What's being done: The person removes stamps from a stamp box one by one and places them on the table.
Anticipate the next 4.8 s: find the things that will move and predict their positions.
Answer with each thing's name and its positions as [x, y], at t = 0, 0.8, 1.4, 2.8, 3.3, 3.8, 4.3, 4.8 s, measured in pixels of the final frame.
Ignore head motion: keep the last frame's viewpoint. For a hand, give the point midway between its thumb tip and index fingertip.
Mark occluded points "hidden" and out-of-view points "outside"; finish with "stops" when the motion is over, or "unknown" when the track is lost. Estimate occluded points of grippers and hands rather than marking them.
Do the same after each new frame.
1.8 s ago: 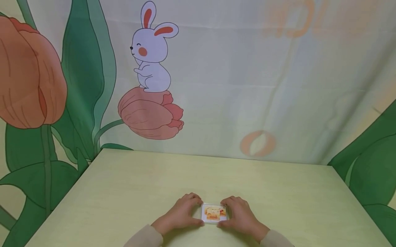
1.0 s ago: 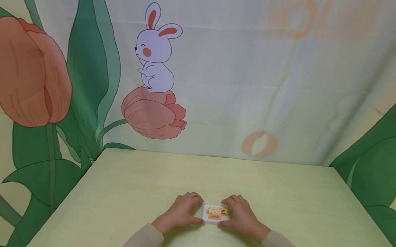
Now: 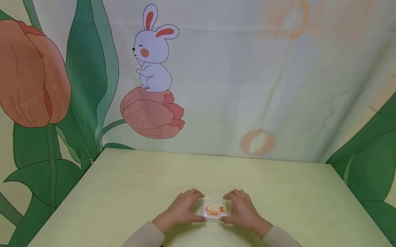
clear plastic box lid: [217, 207] [223, 205] [232, 204] [246, 207] stops
right hand: [215, 199] [222, 196] [229, 195] [241, 199] stops

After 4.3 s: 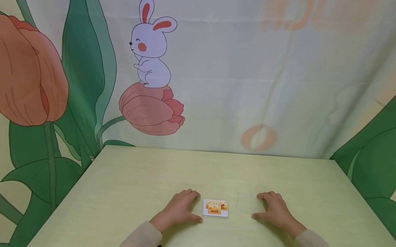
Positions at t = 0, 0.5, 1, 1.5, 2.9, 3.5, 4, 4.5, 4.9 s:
right hand: [244, 198] [244, 196] [243, 191] [236, 191] [214, 195] [211, 199] stops

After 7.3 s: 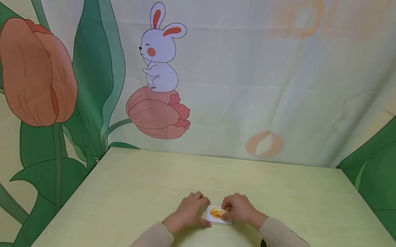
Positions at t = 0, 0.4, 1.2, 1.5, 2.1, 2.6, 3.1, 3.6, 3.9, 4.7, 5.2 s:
yellow and orange stamp: [218, 213] [222, 214] [225, 213] [227, 212] [235, 212] [239, 217] [239, 227] [234, 237] [232, 241] stops
right hand: [216, 204] [218, 201] [219, 200] [222, 199] [228, 200] [232, 206] [232, 216] [228, 226] stops

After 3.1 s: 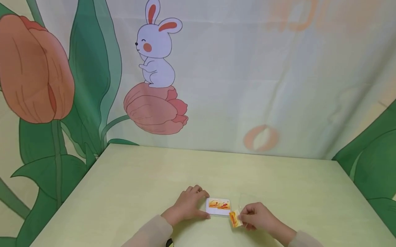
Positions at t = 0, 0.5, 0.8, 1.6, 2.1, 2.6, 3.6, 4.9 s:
yellow and orange stamp: [236, 219] [232, 228] [231, 232] stops
right hand: [230, 208] [226, 218] [226, 220] [225, 220] [226, 219] [228, 220] [228, 216] [220, 204]

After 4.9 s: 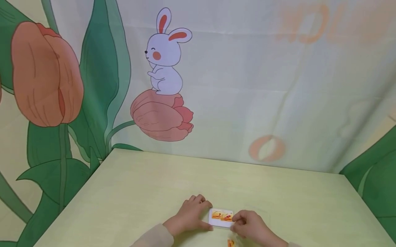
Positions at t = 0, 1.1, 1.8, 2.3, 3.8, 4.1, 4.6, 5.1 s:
right hand: [224, 214] [222, 207] stops

